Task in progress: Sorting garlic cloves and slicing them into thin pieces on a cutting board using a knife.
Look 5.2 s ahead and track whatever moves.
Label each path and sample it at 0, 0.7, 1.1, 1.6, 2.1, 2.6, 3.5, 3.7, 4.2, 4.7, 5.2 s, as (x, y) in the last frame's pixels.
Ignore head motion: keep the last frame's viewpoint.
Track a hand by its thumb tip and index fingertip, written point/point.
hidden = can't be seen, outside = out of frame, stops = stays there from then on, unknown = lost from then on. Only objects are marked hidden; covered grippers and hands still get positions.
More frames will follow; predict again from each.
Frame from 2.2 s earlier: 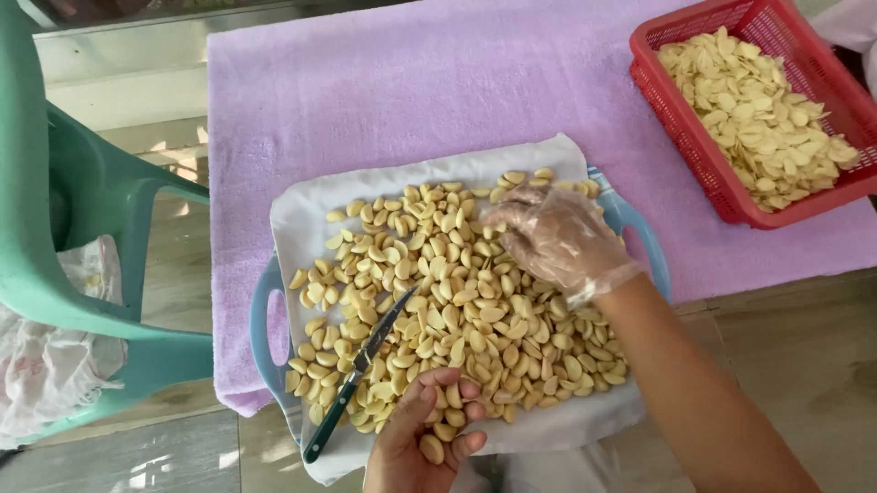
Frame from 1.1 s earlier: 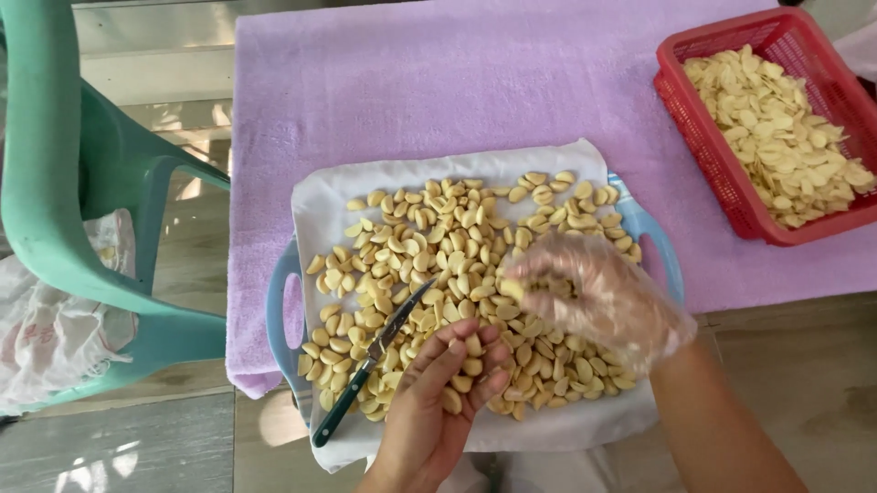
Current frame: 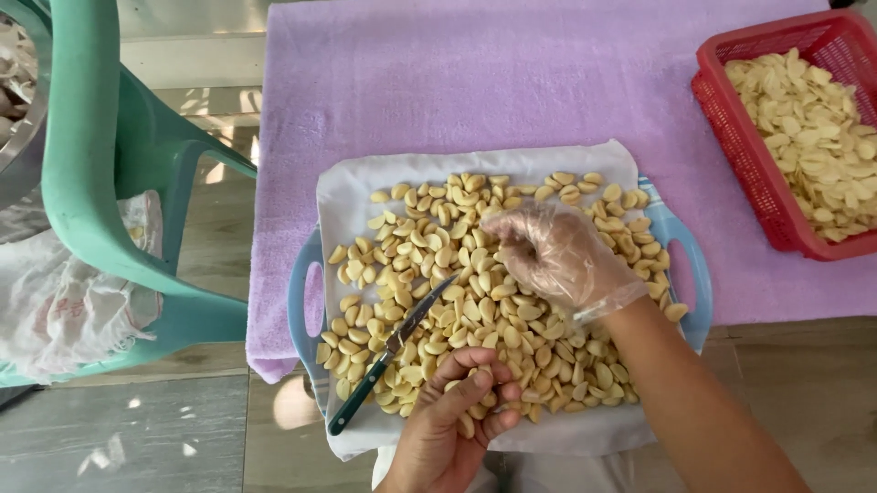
handful of peeled garlic cloves: (474, 404) (474, 402) (470, 393) (474, 384) (469, 387) (488, 364) (462, 393) (459, 398) (453, 396) (453, 395) (454, 403)
peeled garlic clove: hidden hidden hidden hidden (515, 248) (522, 313) hidden hidden hidden hidden hidden
left hand: (488, 373)/(494, 357) (486, 371)/(493, 355) (480, 363)/(486, 355) (465, 343)/(483, 343) (460, 345)/(479, 335) (473, 332)/(498, 319) (446, 344)/(467, 364) (445, 348)/(466, 370) (438, 355)/(460, 353) (439, 355)/(466, 355) (437, 361)/(466, 360)
right hand: (505, 241)/(484, 226) (497, 255)/(478, 224) (514, 254)/(501, 238) (512, 241)/(497, 213) (517, 254)/(508, 234) (520, 318)/(511, 304) (540, 245)/(508, 237) (578, 275)/(529, 271) (516, 189)/(501, 169) (505, 205)/(503, 187) (522, 239)/(507, 220)

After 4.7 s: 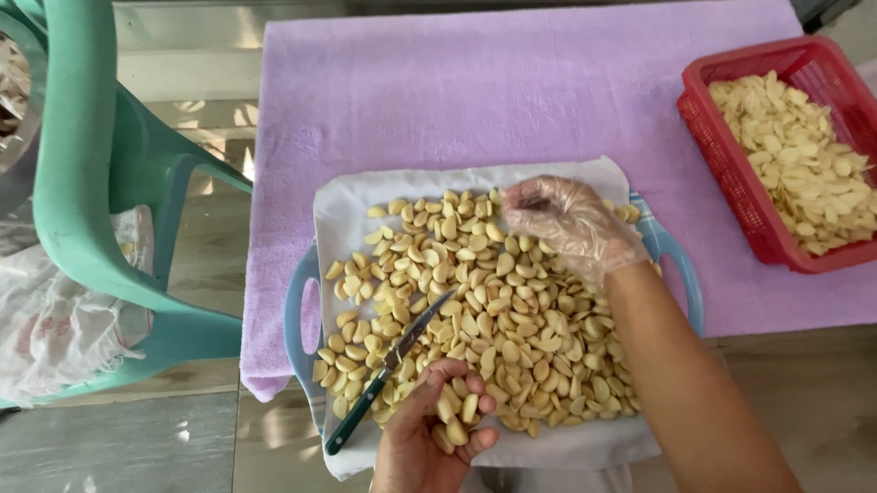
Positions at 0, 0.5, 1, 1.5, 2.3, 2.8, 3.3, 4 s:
handful of peeled garlic cloves: (455, 412) (456, 420) (452, 423) (446, 428) (425, 434) (425, 440) (426, 442) (442, 440)
left hand: (440, 371)/(466, 371) (438, 378)/(467, 376) (436, 384)/(462, 382) (430, 390)/(457, 386) (405, 403)/(430, 396) (404, 402)/(429, 399) (407, 403)/(432, 398) (424, 400)/(455, 395)
right hand: (504, 221)/(502, 204) (521, 254)/(506, 235) (543, 279)/(526, 269) (507, 327)/(506, 305) (518, 370)/(498, 343) (536, 276)/(540, 251) (516, 361)/(511, 340) (533, 368)/(523, 347)

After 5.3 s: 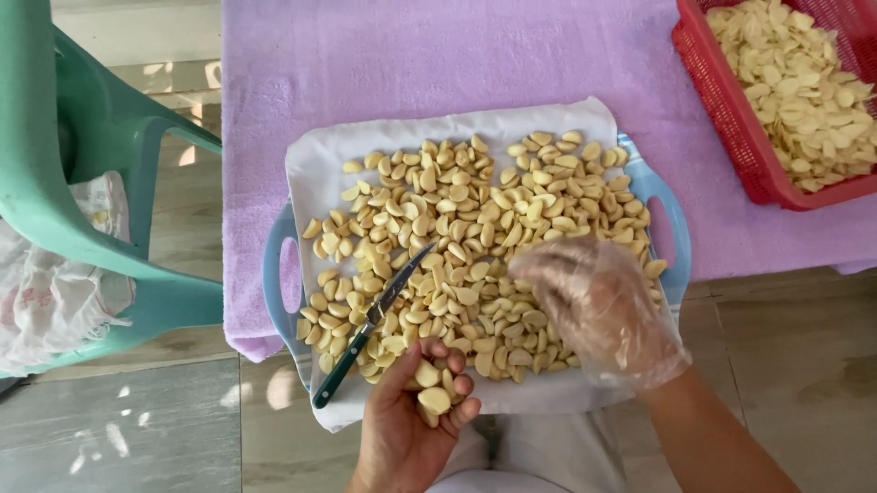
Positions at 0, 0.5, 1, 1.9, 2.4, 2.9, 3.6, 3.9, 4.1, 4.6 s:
handful of peeled garlic cloves: (433, 389) (420, 397) (384, 409) (362, 415) (365, 411) (375, 397) (335, 354) (342, 363) (357, 368) (431, 373)
large peeled garlic clove: (434, 400) (422, 409) (385, 420) (364, 426) (368, 422) (377, 408) (343, 361) (349, 370) (365, 376) hidden
left hand: (417, 344)/(441, 354) (401, 351)/(426, 366) (360, 367)/(387, 379) (336, 377)/(364, 382) (339, 373)/(367, 379) (351, 360)/(380, 361) (312, 327)/(330, 322) (312, 337)/(339, 325) (327, 340)/(357, 323) (413, 339)/(438, 318)
right hand: (522, 273)/(511, 267) (499, 270)/(467, 257) (483, 296)/(471, 281) (451, 301)/(421, 292) (441, 287)/(424, 256) (439, 279)/(432, 274) (404, 364)/(396, 333) (430, 324)/(425, 310) (452, 300)/(445, 277) (450, 352)/(439, 319)

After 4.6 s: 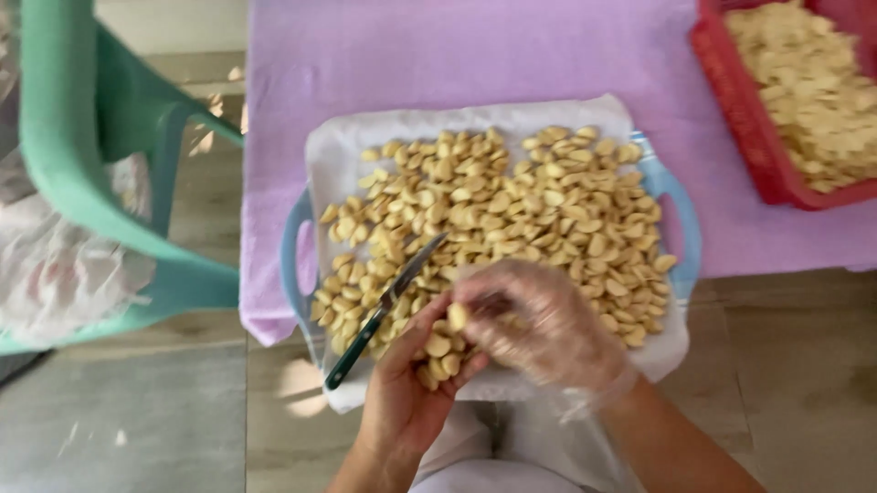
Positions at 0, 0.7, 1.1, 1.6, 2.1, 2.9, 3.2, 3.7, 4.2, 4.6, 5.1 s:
handful of peeled garlic cloves: (441, 353) (407, 344) (415, 345) (397, 348) (400, 351) (405, 349) (424, 352) (472, 359) (490, 332) (488, 345) (499, 374)
left hand: (425, 319)/(450, 301) (379, 308)/(404, 316) (387, 313)/(411, 323) (367, 313)/(391, 327) (372, 317)/(395, 330) (378, 322)/(399, 330) (403, 329)/(416, 325) (471, 323)/(473, 329) (489, 310)/(498, 296) (483, 320)/(499, 305) (507, 336)/(509, 331)
right hand: (463, 326)/(455, 294) (569, 243)/(563, 213) (511, 239)/(491, 210) (542, 230)/(530, 215) (577, 240)/(574, 231) (567, 283)/(556, 271) (571, 294)/(551, 282) (603, 270)/(602, 259) (575, 290)/(563, 270) (595, 284)/(582, 275) (575, 267)/(569, 258)

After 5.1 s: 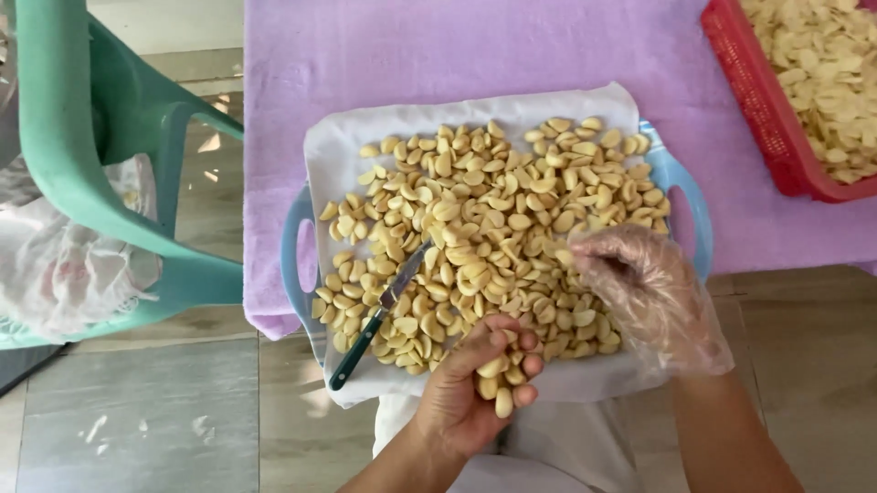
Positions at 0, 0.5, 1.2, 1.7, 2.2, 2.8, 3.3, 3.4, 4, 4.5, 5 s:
handful of peeled garlic cloves: (500, 373) (420, 373) (388, 368) (394, 365) (431, 346) (451, 338) (456, 337) (455, 336) (423, 351) (412, 359) (410, 338)
yellowish peeled garlic clove: hidden hidden hidden hidden (506, 253) (515, 236) (452, 318) (463, 314) (429, 328) (419, 338) (418, 318)
left hand: (508, 334)/(510, 328) (415, 334)/(417, 327) (380, 334)/(384, 325) (383, 329)/(388, 323) (417, 305)/(433, 303) (438, 299)/(456, 296) (443, 294)/(463, 287) (442, 294)/(459, 289) (413, 312)/(427, 306) (401, 322)/(417, 315) (401, 304)/(418, 296)
right hand: (578, 263)/(572, 253) (479, 270)/(476, 249) (507, 227)/(506, 223) (458, 260)/(440, 234) (517, 246)/(503, 232) (519, 260)/(514, 230) (472, 324)/(459, 312) (468, 323)/(456, 313) (497, 202)/(463, 164) (446, 202)/(426, 181) (447, 197)/(437, 189)

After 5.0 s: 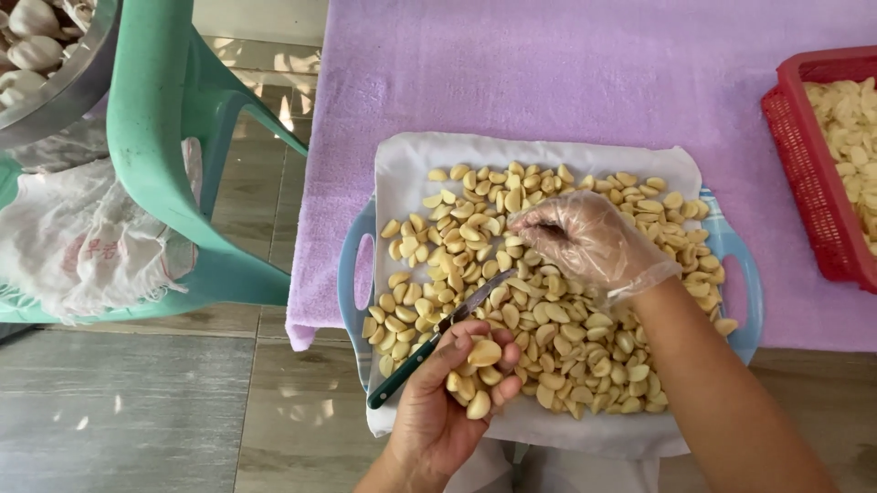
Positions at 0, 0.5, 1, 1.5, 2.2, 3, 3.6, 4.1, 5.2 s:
handful of peeled garlic cloves: (474, 374) (476, 367) (492, 366) (488, 373) (488, 372) (491, 376) (501, 390) (493, 397) (484, 392)
yellowish peeled garlic clove: (484, 353) (486, 346) (496, 339) (493, 346) (495, 347) (498, 349) (509, 363) (503, 372) (493, 367)
left hand: (469, 337)/(484, 330) (472, 333)/(486, 321) (482, 324)/(495, 314) (481, 331)/(494, 321) (481, 331)/(496, 321) (483, 336)/(498, 323) (496, 346)/(511, 336) (488, 354)/(505, 342) (476, 348)/(494, 339)
right hand: (520, 234)/(509, 225) (535, 236)/(520, 232) (550, 268)/(534, 257) (526, 216)/(503, 211) (523, 242)/(509, 230) (480, 254)/(476, 239) (520, 232)/(498, 231) (540, 217)/(515, 219) (486, 190)/(463, 186)

